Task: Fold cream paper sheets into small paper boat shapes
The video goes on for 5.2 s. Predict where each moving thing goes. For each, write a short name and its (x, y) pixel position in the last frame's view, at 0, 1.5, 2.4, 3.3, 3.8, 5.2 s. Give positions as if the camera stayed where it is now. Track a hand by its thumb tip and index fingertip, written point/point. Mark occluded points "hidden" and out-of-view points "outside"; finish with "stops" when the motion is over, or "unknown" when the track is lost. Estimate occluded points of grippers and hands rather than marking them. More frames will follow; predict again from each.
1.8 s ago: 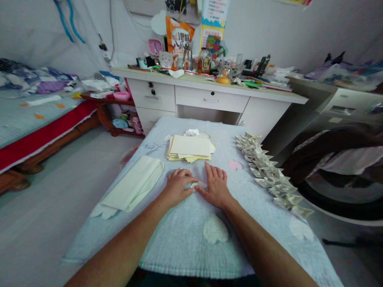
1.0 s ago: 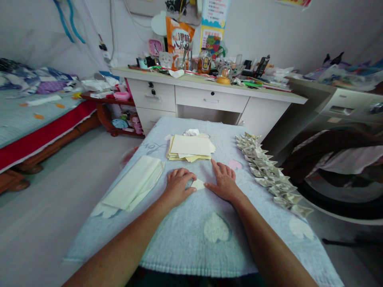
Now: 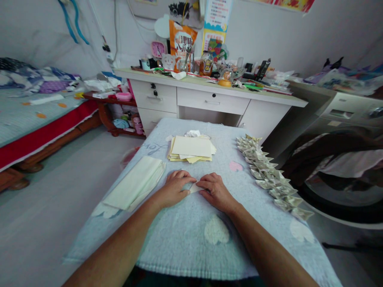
small folded cream paper: (196, 188) (204, 177) (199, 179) (199, 181) (200, 184) (197, 187)
left hand: (188, 192)/(197, 182) (199, 185)/(203, 174) (198, 180)/(199, 171) (202, 188)/(200, 181) (201, 187)/(199, 190) (199, 181)/(198, 182)
right hand: (200, 191)/(195, 186) (203, 182)/(206, 171) (208, 184)/(197, 177) (202, 181)/(204, 183) (204, 179)/(205, 186) (200, 182)/(203, 189)

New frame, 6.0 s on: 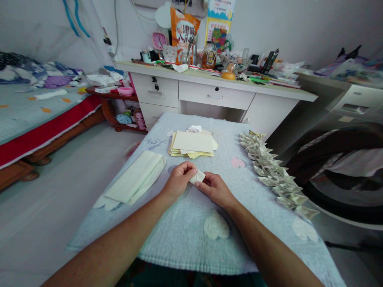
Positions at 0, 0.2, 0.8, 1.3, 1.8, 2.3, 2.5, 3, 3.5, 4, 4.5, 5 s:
small folded cream paper: (197, 177) (199, 176) (200, 182) (199, 185) stops
left hand: (198, 170)/(195, 172) (200, 173)/(197, 172) (201, 178)/(199, 172) (195, 183)/(197, 185) (195, 189)/(198, 187) (193, 185)/(195, 188) (191, 183)/(192, 187) (192, 182)/(191, 185) (193, 181)/(190, 184) (192, 181)/(188, 184) (192, 176)/(188, 182) (194, 180)/(189, 182)
right hand: (195, 184)/(198, 185) (197, 183)/(200, 186) (213, 187)/(205, 178) (204, 189)/(200, 184) (201, 188)/(198, 187) (203, 187)/(199, 186) (203, 183)/(200, 185) (203, 182)/(202, 183) (202, 180)/(204, 183) stops

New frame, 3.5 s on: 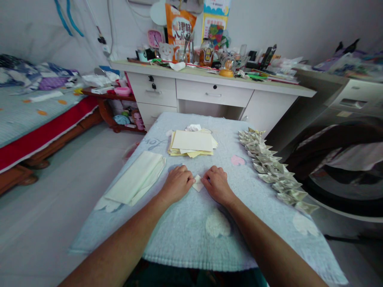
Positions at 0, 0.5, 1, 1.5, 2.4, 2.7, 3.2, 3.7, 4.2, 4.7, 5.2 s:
small folded cream paper: (197, 183) (197, 183) (197, 183) (197, 183) (199, 184) (198, 184) (197, 185) (198, 183) (197, 183) (198, 184) (202, 173)
left hand: (194, 180)/(191, 184) (193, 180)/(189, 184) (193, 175)/(189, 182) (194, 180)/(190, 182) (194, 180)/(201, 180) (197, 180)/(200, 180) (193, 180)/(199, 179) (191, 180)/(195, 172) (192, 180)/(194, 177) (197, 181)/(199, 174) (200, 172)/(194, 173)
right hand: (202, 179)/(205, 182) (202, 178)/(205, 182) (202, 178)/(205, 181) (202, 178)/(205, 182) (207, 179)/(209, 181) (203, 179)/(208, 174) (198, 179)/(205, 167) (205, 177)/(210, 166) (204, 181)/(206, 173) (200, 182)/(203, 180) (202, 176)/(205, 173)

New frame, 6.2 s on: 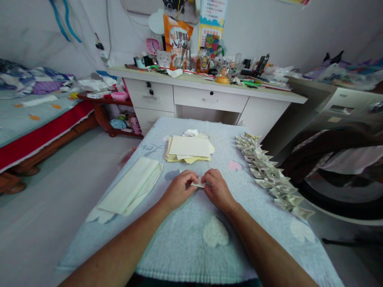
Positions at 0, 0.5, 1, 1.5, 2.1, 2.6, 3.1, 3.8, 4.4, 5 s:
left hand: (194, 187)/(198, 186) (194, 191)/(196, 194) (193, 191)/(193, 194) (193, 187)/(193, 192) (193, 188)/(191, 191) (191, 186)/(189, 192) (190, 187)/(187, 191) (195, 186)/(199, 184) stops
right hand: (209, 187)/(202, 184) (204, 190)/(200, 192) (203, 189)/(203, 189) (201, 186)/(202, 187) (200, 184)/(202, 187) (200, 184)/(204, 187) (200, 184)/(204, 187) (203, 184)/(205, 185) (205, 184)/(205, 186) (207, 180)/(207, 185)

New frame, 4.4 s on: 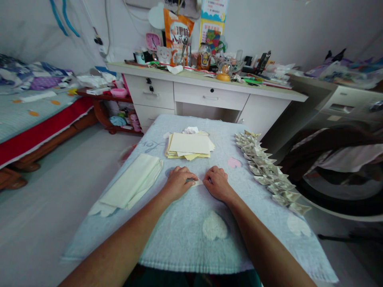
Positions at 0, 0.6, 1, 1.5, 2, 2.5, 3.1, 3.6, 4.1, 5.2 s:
left hand: (194, 182)/(198, 180) (194, 182)/(198, 180) (193, 184)/(198, 180) (192, 186)/(198, 181) (191, 187)/(197, 180) (191, 186)/(193, 179) (195, 182)/(194, 183) (196, 184)/(192, 187) (194, 182)/(193, 184) (195, 179)/(193, 182)
right hand: (204, 180)/(205, 182) (206, 176)/(206, 182) (195, 182)/(202, 179) (197, 182)/(202, 179) (205, 181)/(206, 177) (198, 185)/(199, 180) stops

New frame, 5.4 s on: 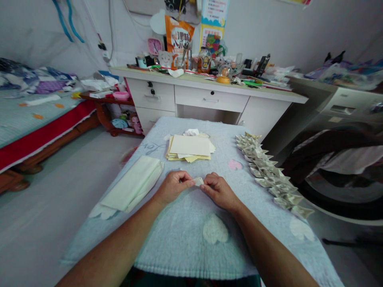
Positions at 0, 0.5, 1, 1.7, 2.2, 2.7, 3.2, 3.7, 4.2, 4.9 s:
left hand: (195, 182)/(192, 185) (197, 182)/(195, 180) (194, 177)/(193, 169) (197, 183)/(197, 180) (197, 182)/(197, 177) (200, 185)/(199, 177) (198, 181)/(198, 175) (200, 185)/(198, 174) (201, 186)/(200, 181) (200, 187)/(196, 188)
right hand: (199, 185)/(204, 193) (200, 184)/(204, 191) (203, 182)/(200, 171) (203, 181)/(202, 183) (200, 184)/(202, 181) (202, 184)/(204, 178) (205, 187)/(197, 180) (205, 180)/(205, 175) (201, 182)/(204, 186) (200, 184)/(204, 188)

